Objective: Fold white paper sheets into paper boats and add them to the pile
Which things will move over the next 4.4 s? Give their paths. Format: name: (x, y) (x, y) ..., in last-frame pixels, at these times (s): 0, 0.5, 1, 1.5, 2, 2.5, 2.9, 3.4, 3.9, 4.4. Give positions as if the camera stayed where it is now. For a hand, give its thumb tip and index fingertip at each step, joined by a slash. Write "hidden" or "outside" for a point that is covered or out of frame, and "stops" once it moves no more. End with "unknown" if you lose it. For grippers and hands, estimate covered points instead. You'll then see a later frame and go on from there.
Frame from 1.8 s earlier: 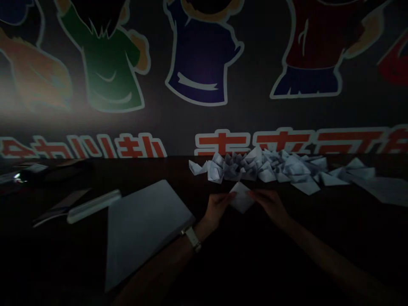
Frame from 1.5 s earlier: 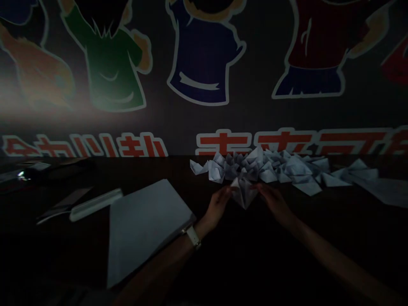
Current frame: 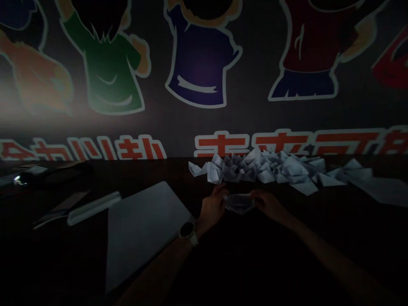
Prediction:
left hand: (223, 201)/(230, 196) (219, 197)/(224, 196) (219, 197)/(223, 196) (228, 204)/(231, 193) (227, 207)/(235, 197) (241, 209)/(234, 190) (247, 214)/(238, 190) (238, 200)/(235, 187) (237, 200)/(236, 187) (239, 207)/(228, 184)
right hand: (256, 202)/(247, 199) (258, 204)/(248, 200) (259, 204)/(248, 200) (257, 204)/(247, 193) (246, 203)/(239, 193) (250, 204)/(244, 204) (242, 205)/(238, 206) (243, 209)/(237, 194) (243, 211)/(235, 194) (248, 204)/(243, 202)

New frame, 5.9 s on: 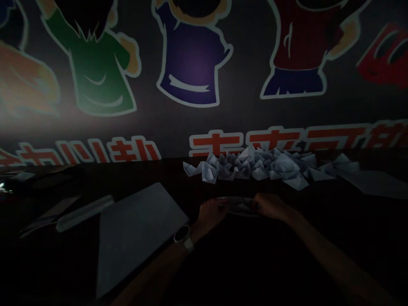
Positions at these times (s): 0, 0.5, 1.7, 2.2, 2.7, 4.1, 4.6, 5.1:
white folded paper boat: (240, 206) (229, 201) (261, 169) (315, 195) (340, 186) stops
white paper sheet: (137, 232) (137, 232) (137, 232) (137, 232) (137, 232) (138, 232) (137, 230) (158, 224)
left hand: (226, 206)/(229, 203) (217, 195)/(220, 188) (215, 191)/(218, 189) (219, 195)/(221, 192) (221, 197)/(223, 192) (169, 232)/(171, 218) (161, 220)/(164, 222) unknown
right hand: (258, 209)/(255, 210) (243, 205)/(239, 187) (258, 181)/(257, 181) (288, 183)/(285, 186) (290, 178)/(293, 174) (239, 205)/(239, 192) stops

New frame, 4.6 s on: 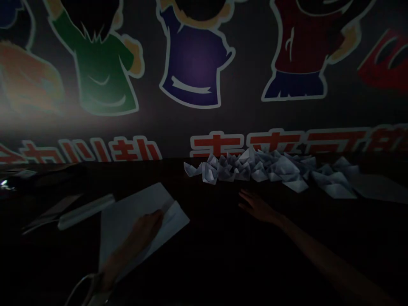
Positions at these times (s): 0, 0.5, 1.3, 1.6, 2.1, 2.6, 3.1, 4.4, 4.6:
white paper sheet: (138, 229) (159, 223) (209, 210) (244, 211) (240, 206) (241, 205) (246, 211) (245, 207) (246, 207)
right hand: (239, 206)/(239, 193) (239, 206)/(238, 193) (241, 192)/(225, 196) (255, 182)/(231, 192) (246, 194)/(242, 197) unknown

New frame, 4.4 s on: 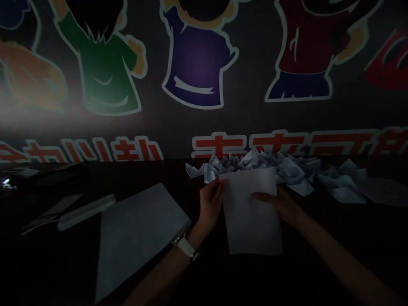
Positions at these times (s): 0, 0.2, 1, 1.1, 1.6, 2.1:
white paper sheet: (251, 211) (252, 211) (246, 207) (243, 207) (240, 206) (237, 213)
left hand: (227, 183)/(227, 189) (226, 183)/(228, 188) (219, 178)/(219, 187) (215, 177)/(216, 184) (214, 177)/(214, 184) unknown
right hand: (254, 194)/(252, 190) (254, 194)/(252, 191) (255, 190)/(253, 190) (256, 188)/(255, 189) (253, 190)/(252, 191) (248, 197)/(246, 199)

